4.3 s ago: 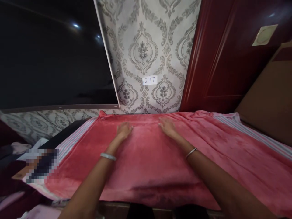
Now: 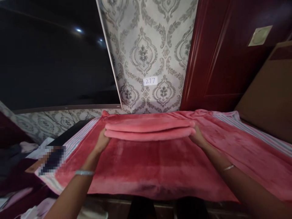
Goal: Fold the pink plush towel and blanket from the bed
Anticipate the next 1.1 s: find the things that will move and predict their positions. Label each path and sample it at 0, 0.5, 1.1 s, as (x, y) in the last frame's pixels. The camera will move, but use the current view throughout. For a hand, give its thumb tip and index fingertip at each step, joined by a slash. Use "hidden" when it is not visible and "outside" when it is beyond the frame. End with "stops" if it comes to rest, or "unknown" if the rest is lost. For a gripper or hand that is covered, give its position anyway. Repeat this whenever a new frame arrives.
folded pink plush towel: (150, 128) (151, 144) (151, 144)
left hand: (117, 134)/(117, 132) (122, 140)/(124, 135) (139, 138)/(135, 131)
right hand: (181, 125)/(180, 125) (180, 135)/(176, 129) (159, 134)/(159, 128)

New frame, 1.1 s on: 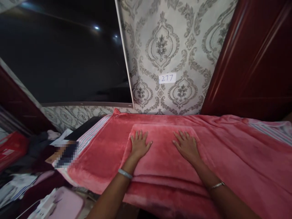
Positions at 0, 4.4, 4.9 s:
folded pink plush towel: (164, 152) (233, 158) (228, 179)
right hand: (174, 141)/(174, 133) outside outside

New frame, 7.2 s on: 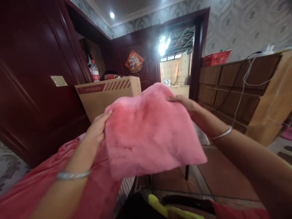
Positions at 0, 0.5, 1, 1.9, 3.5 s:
folded pink plush towel: (151, 131) (181, 126) (181, 126) (176, 131) (176, 131)
left hand: (116, 111)/(115, 113) (155, 107)/(153, 110) (153, 109)/(150, 112) (173, 114)/(166, 110) outside
right hand: (166, 101)/(162, 102) (188, 103)/(186, 105) (188, 104)/(187, 103) (169, 107)/(165, 105) (158, 130)/(150, 118)

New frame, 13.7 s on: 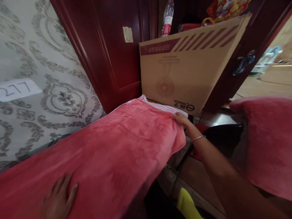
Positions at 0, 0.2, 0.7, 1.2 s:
right hand: (172, 119)/(172, 118) (178, 119)/(178, 117) (179, 119)/(180, 119) (184, 120)/(185, 119)

